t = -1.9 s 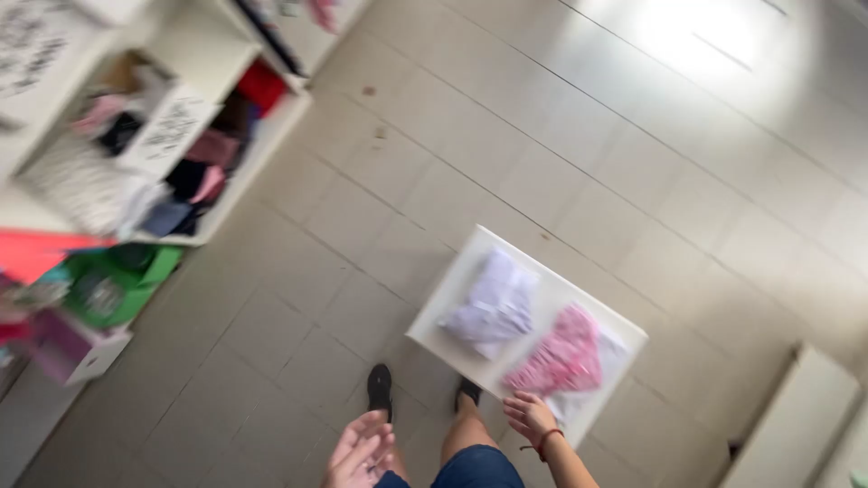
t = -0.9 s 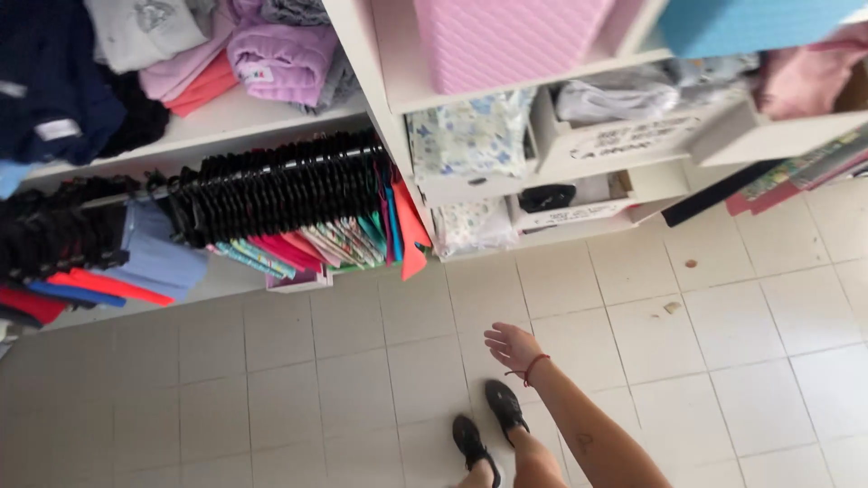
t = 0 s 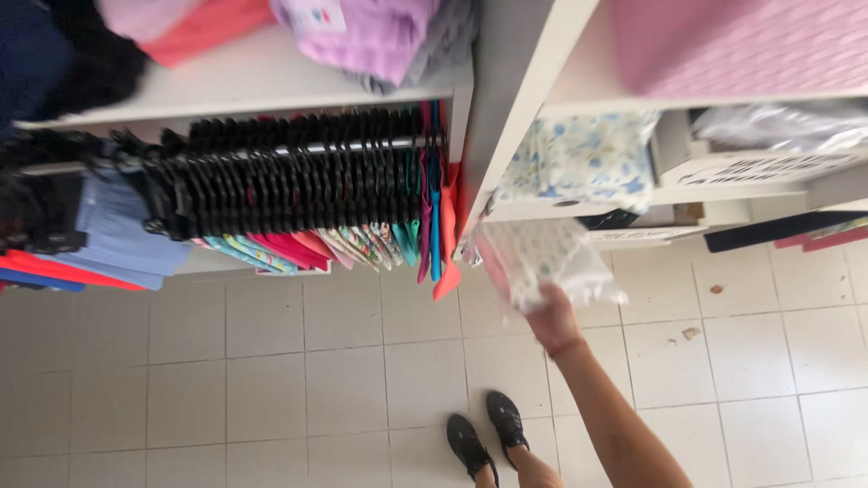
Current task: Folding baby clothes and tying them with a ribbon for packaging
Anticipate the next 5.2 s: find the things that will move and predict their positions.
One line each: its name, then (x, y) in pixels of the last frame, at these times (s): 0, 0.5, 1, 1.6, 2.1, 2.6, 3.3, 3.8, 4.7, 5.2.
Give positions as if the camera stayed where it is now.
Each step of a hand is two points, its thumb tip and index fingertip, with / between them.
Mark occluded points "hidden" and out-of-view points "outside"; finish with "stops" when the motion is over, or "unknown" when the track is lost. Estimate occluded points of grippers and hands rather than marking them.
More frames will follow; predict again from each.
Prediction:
white hooded baby towel: (545, 264) outside outside outside outside hidden outside hidden hidden hidden
clear plastic towel bag: (549, 266) outside outside hidden hidden hidden hidden hidden hidden hidden
right hand: (540, 273)/(524, 271) outside outside outside outside unknown

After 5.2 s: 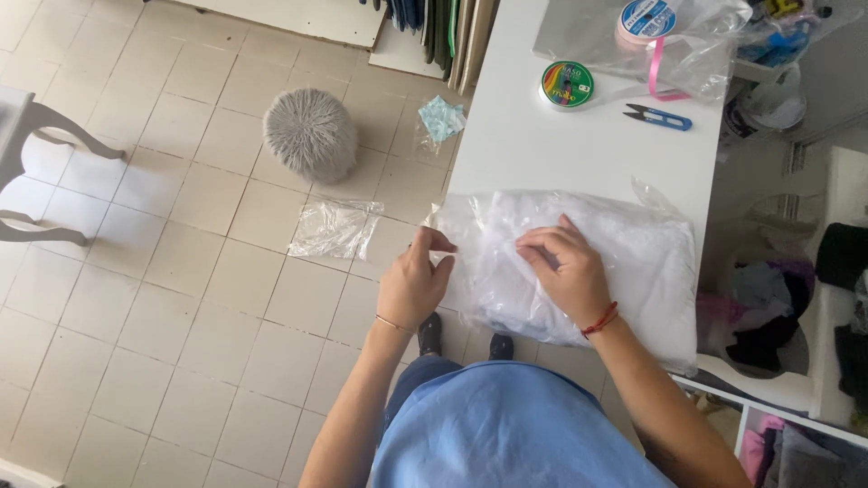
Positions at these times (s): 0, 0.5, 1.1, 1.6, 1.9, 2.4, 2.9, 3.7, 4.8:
white hooded baby towel: (586, 274) (583, 275) (598, 281) (564, 251) (565, 236) (565, 236) (565, 236) (601, 235) (599, 236)
clear plastic towel bag: (570, 274) (564, 273) (592, 281) outside (620, 298) (286, 191) (333, 273) stops
left hand: (451, 265)/(445, 248) (504, 258)/(489, 241) (522, 264)/(506, 257) (501, 245)/(472, 181) (606, 286)/(602, 273) (295, 210)/(299, 220) (399, 234)/(385, 223) (557, 187)/(542, 196) (529, 268)/(519, 211)
right hand: (517, 248)/(519, 249) (639, 267)/(639, 243) (719, 308)/(722, 305) outside (611, 372)/(595, 352) (662, 308)/(652, 283) (648, 299)/(680, 274) (644, 302)/(676, 289) (734, 293)/(671, 276)

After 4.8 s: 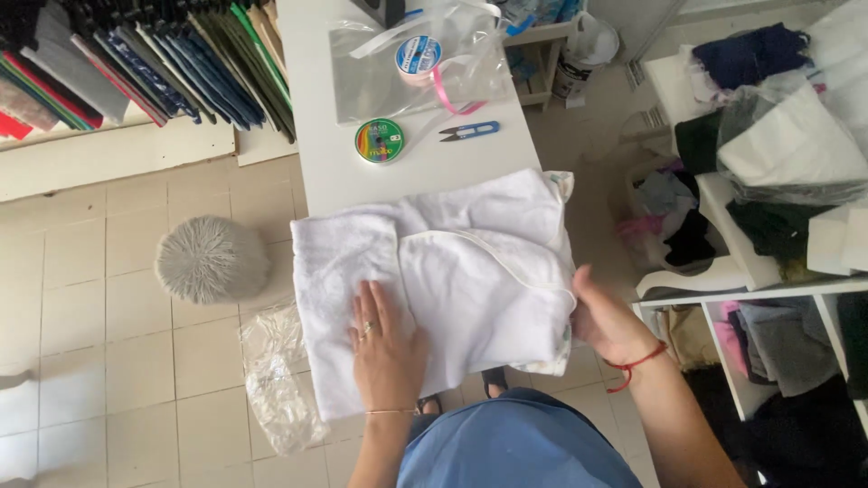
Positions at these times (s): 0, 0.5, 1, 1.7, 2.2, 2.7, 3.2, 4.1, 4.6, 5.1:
white hooded baby towel: (434, 289) (438, 291) (456, 295) (411, 307) (441, 301) (435, 305) (438, 299) (432, 286) (439, 298) (406, 309)
blue thread snips: (469, 130) (469, 130) (469, 130) (469, 130) (469, 130) (469, 130) (469, 130) (408, 295) (451, 173) (468, 156)
left hand: (415, 327)/(376, 284) (398, 318)/(376, 280) (369, 324)/(363, 287) (242, 376)/(229, 362) (309, 384)/(321, 354) (310, 385)/(324, 356) (380, 311)/(375, 313) (356, 308)/(361, 311) (253, 331)/(218, 329) (233, 354)/(203, 325)
right hand: (579, 268)/(537, 268) (544, 281)/(523, 279) (595, 257)/(588, 228) (580, 271)/(572, 259) (376, 301)/(368, 280) (387, 255)/(386, 254) (409, 210)/(407, 200) (394, 303)/(403, 296) (446, 189)/(455, 179) (488, 175)/(479, 157)

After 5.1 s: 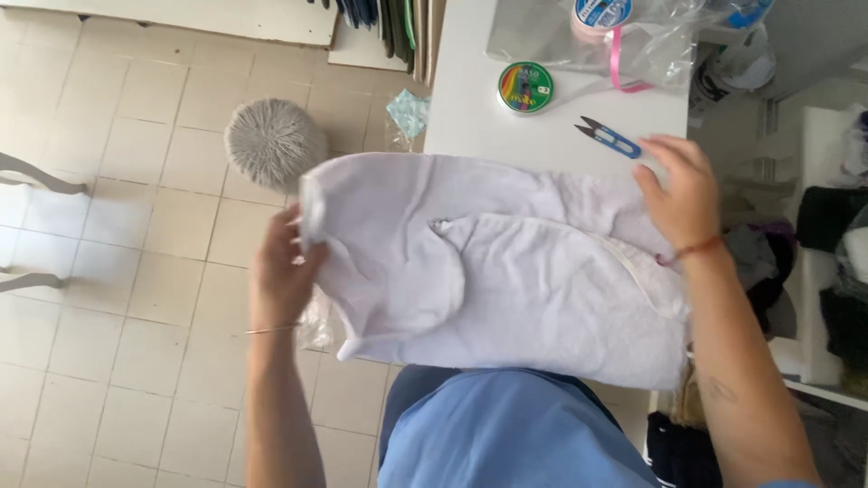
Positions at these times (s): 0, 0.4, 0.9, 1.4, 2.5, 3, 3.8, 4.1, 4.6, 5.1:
white hooded baby towel: (495, 268) (530, 272) (536, 272) (542, 279) (556, 279) (542, 292) (543, 325) (519, 280) (507, 276) (518, 282)
left hand: (322, 248)/(301, 209) (393, 270)/(368, 220) (398, 263)/(381, 254) (397, 293)/(397, 260) (331, 244)/(352, 242) (375, 354)/(409, 321) (310, 369)/(305, 360) (375, 207)/(359, 194) (373, 189)/(348, 188) (384, 221)/(355, 230)
right hand: (638, 164)/(639, 141) (662, 297)/(668, 270) (687, 307)/(687, 284) (725, 325)/(718, 313) (785, 287)/(803, 290) (734, 397)/(696, 367) (763, 418)/(752, 397) (675, 282)/(701, 245) (696, 293)/(701, 278) (704, 303)/(705, 293)

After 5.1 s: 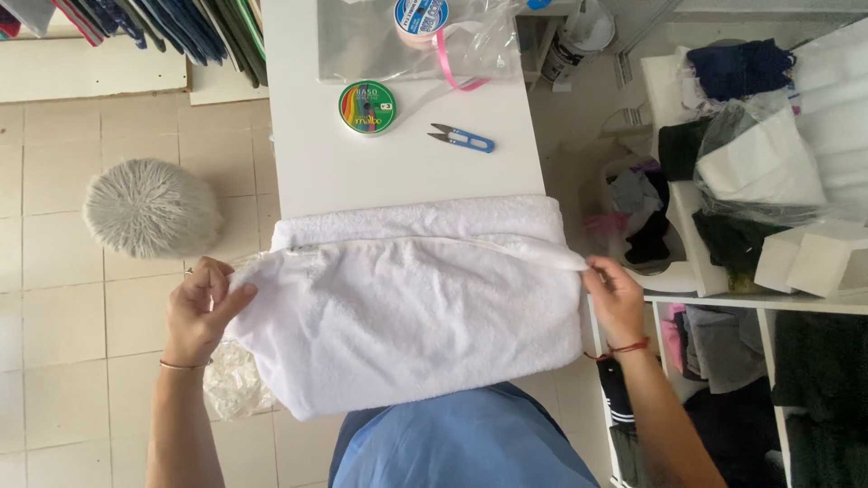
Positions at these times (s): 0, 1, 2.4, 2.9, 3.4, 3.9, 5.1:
white hooded baby towel: (418, 305) (409, 296) (396, 294) (386, 300) (377, 312) (411, 294) (351, 290)
left hand: (250, 291)/(217, 312) (220, 250)/(216, 253) (252, 353)/(282, 358) (275, 383)/(290, 390) (252, 412)/(255, 416) (264, 363)/(305, 365) (99, 340)/(126, 307)
right hand: (587, 274)/(586, 265) (569, 205)/(569, 214) (331, 318)/(314, 273) (338, 320)/(322, 277) (336, 320)/(320, 277) (339, 316)/(323, 272) (487, 248)/(514, 202)

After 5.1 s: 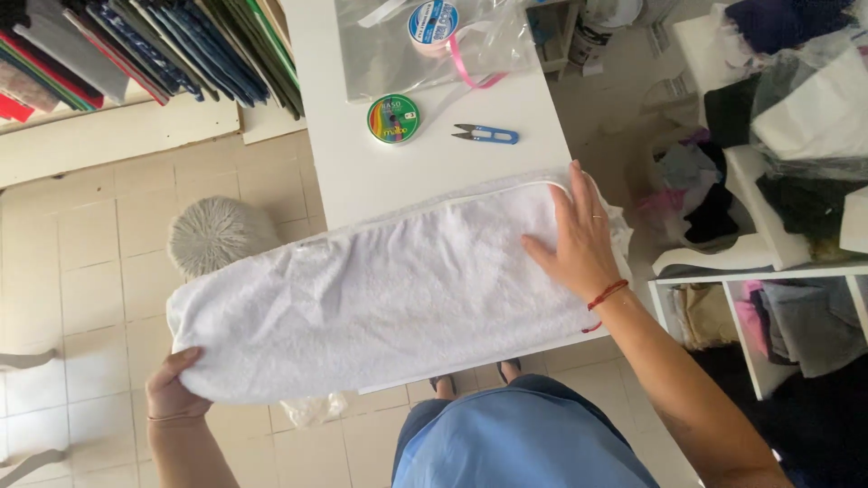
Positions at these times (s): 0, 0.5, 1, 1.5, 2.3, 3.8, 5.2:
white hooded baby towel: (400, 291) (392, 316) (497, 284) (505, 277) (518, 271) (544, 270) (517, 277)
left hand: (196, 351)/(213, 322) (137, 399)/(150, 367) (529, 355)/(515, 264) (468, 297)/(455, 262) (531, 382)/(517, 366) (580, 186)/(531, 186) (392, 348)/(428, 335)
right hand: (526, 239)/(548, 191) (480, 255)/(486, 213) (567, 258)/(526, 235) (584, 241)/(577, 204) (639, 296)/(654, 285) (631, 286)/(637, 288) (594, 350)/(583, 336)

